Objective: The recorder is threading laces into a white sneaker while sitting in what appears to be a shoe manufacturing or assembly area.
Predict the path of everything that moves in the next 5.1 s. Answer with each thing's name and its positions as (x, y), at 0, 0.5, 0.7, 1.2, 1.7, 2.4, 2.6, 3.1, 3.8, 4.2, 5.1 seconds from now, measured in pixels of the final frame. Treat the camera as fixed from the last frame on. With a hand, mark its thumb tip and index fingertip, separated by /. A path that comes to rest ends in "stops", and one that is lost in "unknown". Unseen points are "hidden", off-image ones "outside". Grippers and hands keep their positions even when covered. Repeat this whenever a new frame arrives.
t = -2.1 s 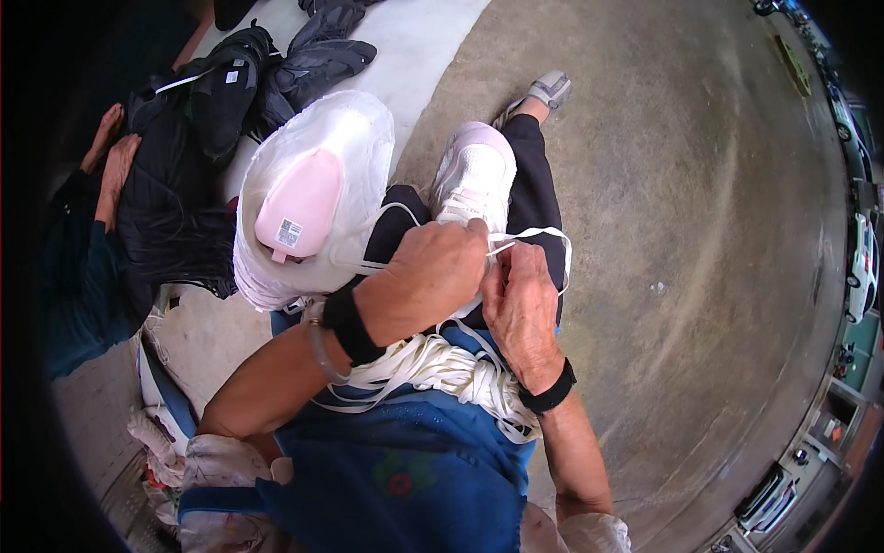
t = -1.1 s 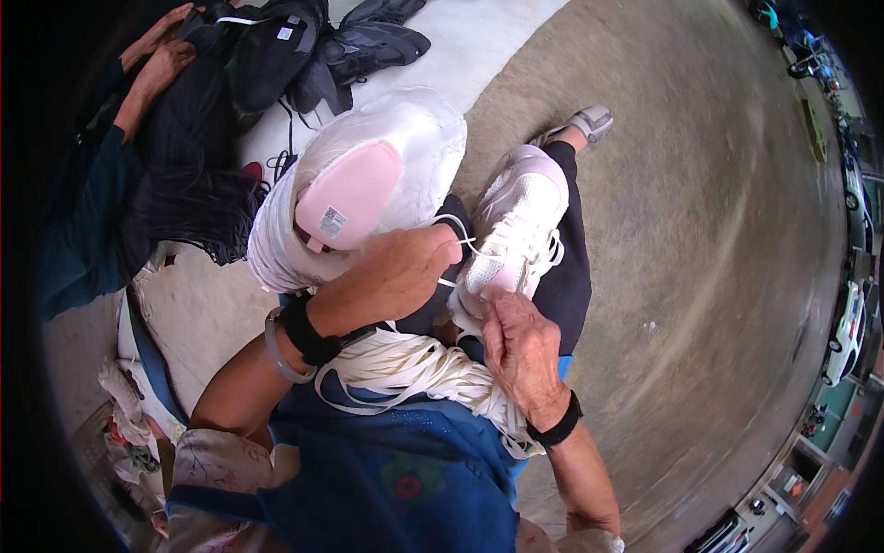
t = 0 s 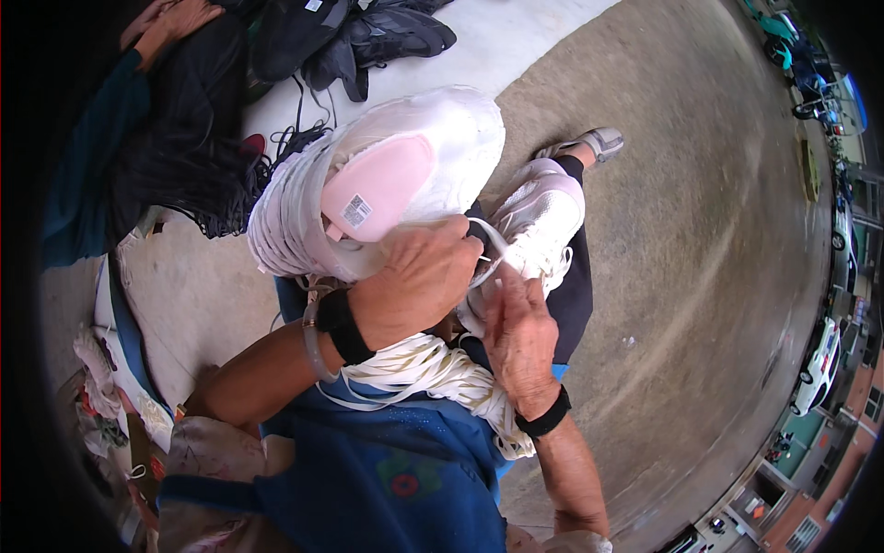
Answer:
white shoelace: (504, 253) (506, 251) (507, 247) (512, 245) (515, 246) (511, 245) (507, 259) (520, 270) (541, 285) (528, 284) (504, 265)
left hand: (458, 264)/(458, 261) (476, 257)/(474, 255) (476, 259)/(474, 253) (481, 257)/(478, 254) (487, 260)/(483, 255) (480, 265)/(483, 255) (475, 268)/(485, 254) (474, 237)/(492, 221) (501, 234)/(496, 234) (481, 250)/(475, 246) (460, 252)/(454, 244)
right hand: (495, 297)/(506, 266) (495, 282)/(501, 263) (491, 274)/(503, 264) (496, 270)/(513, 261) (493, 265)/(503, 258) (496, 270)/(506, 273) (514, 289)/(517, 292) (564, 283)/(547, 288) (628, 337)/(602, 349) (605, 359)/(577, 370) (494, 303)/(512, 296)

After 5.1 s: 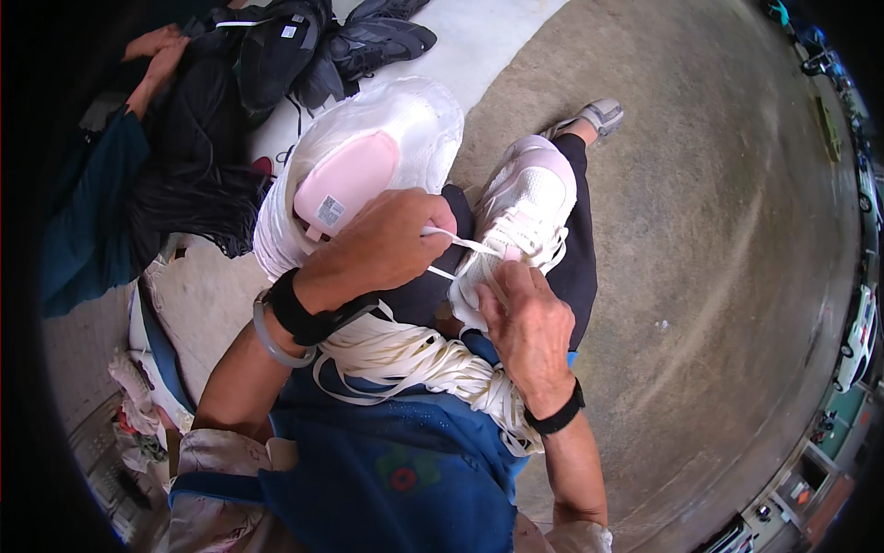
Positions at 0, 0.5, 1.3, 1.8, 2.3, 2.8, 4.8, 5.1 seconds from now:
white shoelace: (490, 250) (489, 248) (489, 259) (487, 260) (490, 257) (489, 257) (510, 252) (512, 254)
left hand: (442, 242)/(437, 235) (437, 228)/(439, 218) (463, 237)/(460, 234) (466, 249)/(457, 245) (463, 218)/(465, 218) (470, 232)/(458, 244) (471, 272)/(478, 279) (488, 286)/(495, 282)
right hand: (484, 291)/(502, 282) (493, 298)/(500, 296) (508, 356)/(519, 358) (508, 348)/(518, 352) (517, 356)/(524, 357) (510, 359)/(526, 362) (528, 294)/(540, 289) (531, 290)/(542, 289)

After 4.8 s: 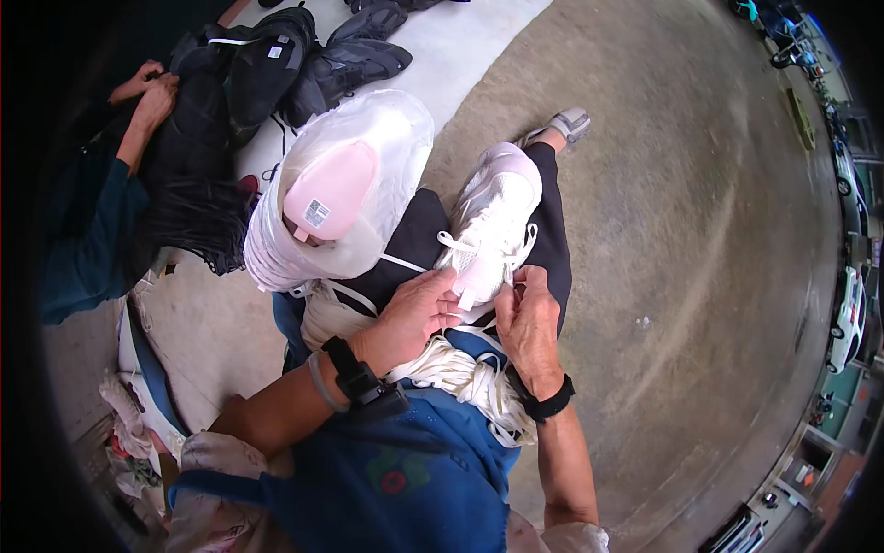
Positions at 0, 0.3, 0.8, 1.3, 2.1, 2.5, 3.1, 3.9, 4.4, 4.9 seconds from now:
white shoelace: (486, 250) (489, 251) (491, 252) (481, 263) (477, 268) (480, 267) (485, 262) (482, 254) (481, 265) (483, 266)
left hand: (451, 271)/(459, 278) (468, 282)/(475, 280) (473, 282)/(483, 285) (457, 286)/(482, 299) (432, 285)/(432, 298) (448, 296)/(454, 306) (459, 278)/(466, 283) (454, 284)/(458, 295) (418, 275)/(424, 302) (398, 255)/(404, 279)
right hand: (506, 289)/(517, 283) (508, 284)/(519, 282) (504, 296)/(503, 308) (427, 341)/(431, 345) (500, 283)/(521, 258) (503, 285)/(520, 258) (504, 289)/(522, 262) (506, 293)/(501, 256) (518, 294)/(523, 283) (504, 291)/(514, 279)

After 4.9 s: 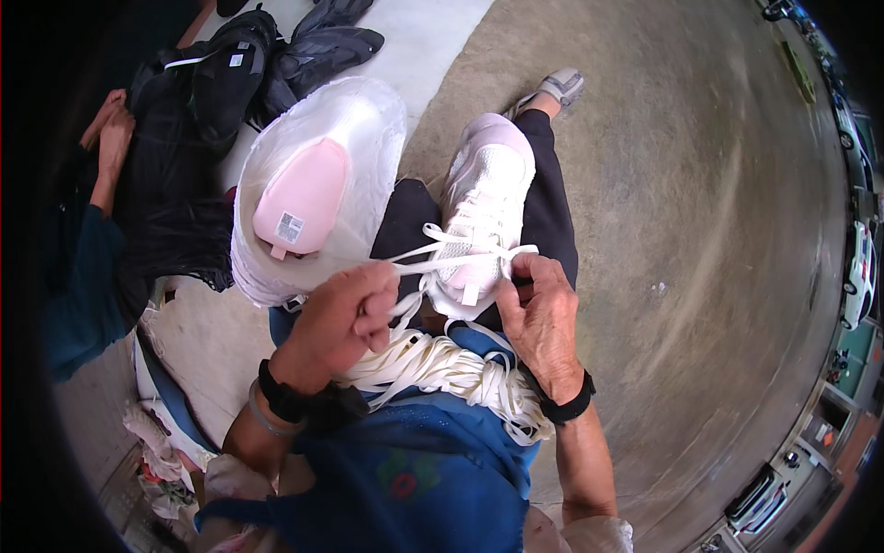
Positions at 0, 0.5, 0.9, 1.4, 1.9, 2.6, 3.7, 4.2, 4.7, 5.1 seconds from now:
left hand: (381, 259)/(390, 284) (456, 292)/(462, 300) (413, 307)/(433, 335) (394, 311)/(404, 338) (368, 292)/(383, 319) (453, 399)/(467, 403) (426, 269)/(442, 272) (427, 272)/(431, 285) (459, 327)/(454, 325) (450, 325)/(453, 322)
right hand: (504, 281)/(515, 266) (496, 275)/(515, 266) (517, 273)/(523, 256) (515, 264)/(516, 249) (542, 243)/(540, 235) (449, 299)/(433, 290) (396, 372)/(399, 355) (413, 385)/(410, 360) (462, 289)/(464, 295) (474, 293)/(467, 308)

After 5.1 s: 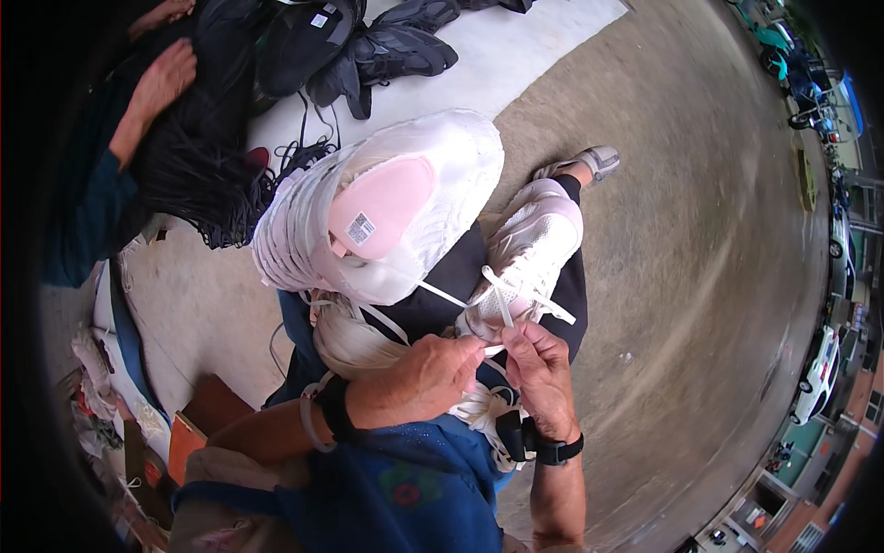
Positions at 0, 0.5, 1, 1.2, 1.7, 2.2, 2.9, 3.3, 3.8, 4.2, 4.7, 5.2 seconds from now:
white and pink sneaker upper: (530, 257) (531, 262) (533, 270) (540, 274) (542, 277) (534, 271) (528, 270) (523, 267) (540, 274) (525, 268) stops
white shoelace: (507, 294) (505, 299) (514, 307) (527, 308) (526, 309) (519, 303) (520, 306) (517, 305) (526, 306) (508, 304) stops
left hand: (478, 357)/(478, 355) (467, 330)/(474, 353) (433, 323)/(435, 339) (371, 264)/(391, 304) (366, 205)/(385, 261) (452, 312)/(461, 310) (457, 288)/(448, 288) (452, 281)/(441, 282) (452, 278)/(441, 278) (449, 271)/(442, 269) stops
right hand: (506, 335)/(495, 346) (501, 353)/(485, 350) (541, 355)/(523, 354) (562, 344)/(545, 348) (580, 337)/(567, 348) (558, 338)/(560, 330) (569, 377)/(563, 358) (566, 365)/(588, 343) (577, 357)/(560, 375) (557, 341)/(537, 342) (575, 313)/(575, 311) (543, 319)/(549, 315)

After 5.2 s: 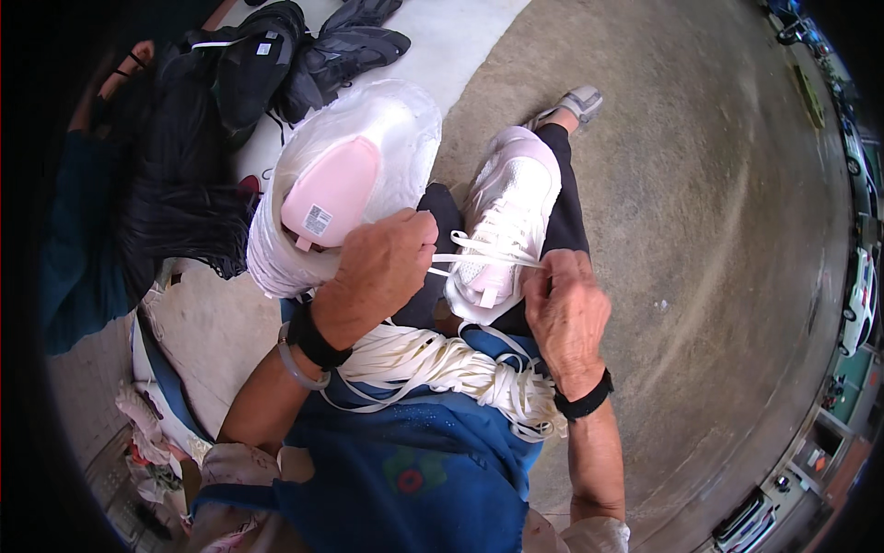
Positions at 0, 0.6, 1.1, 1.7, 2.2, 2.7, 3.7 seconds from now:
left hand: (425, 242)/(422, 243) (440, 256)/(447, 251) (424, 262)/(422, 267) (438, 251)/(445, 249) (446, 251)/(448, 243) (453, 251)/(455, 245) (458, 249)/(461, 238)
right hand: (538, 273)/(544, 268) (601, 287)/(593, 278) (521, 333)/(532, 322) (521, 326)/(511, 312) (468, 263)/(482, 266) (486, 261)/(486, 256) (499, 305)/(496, 286)

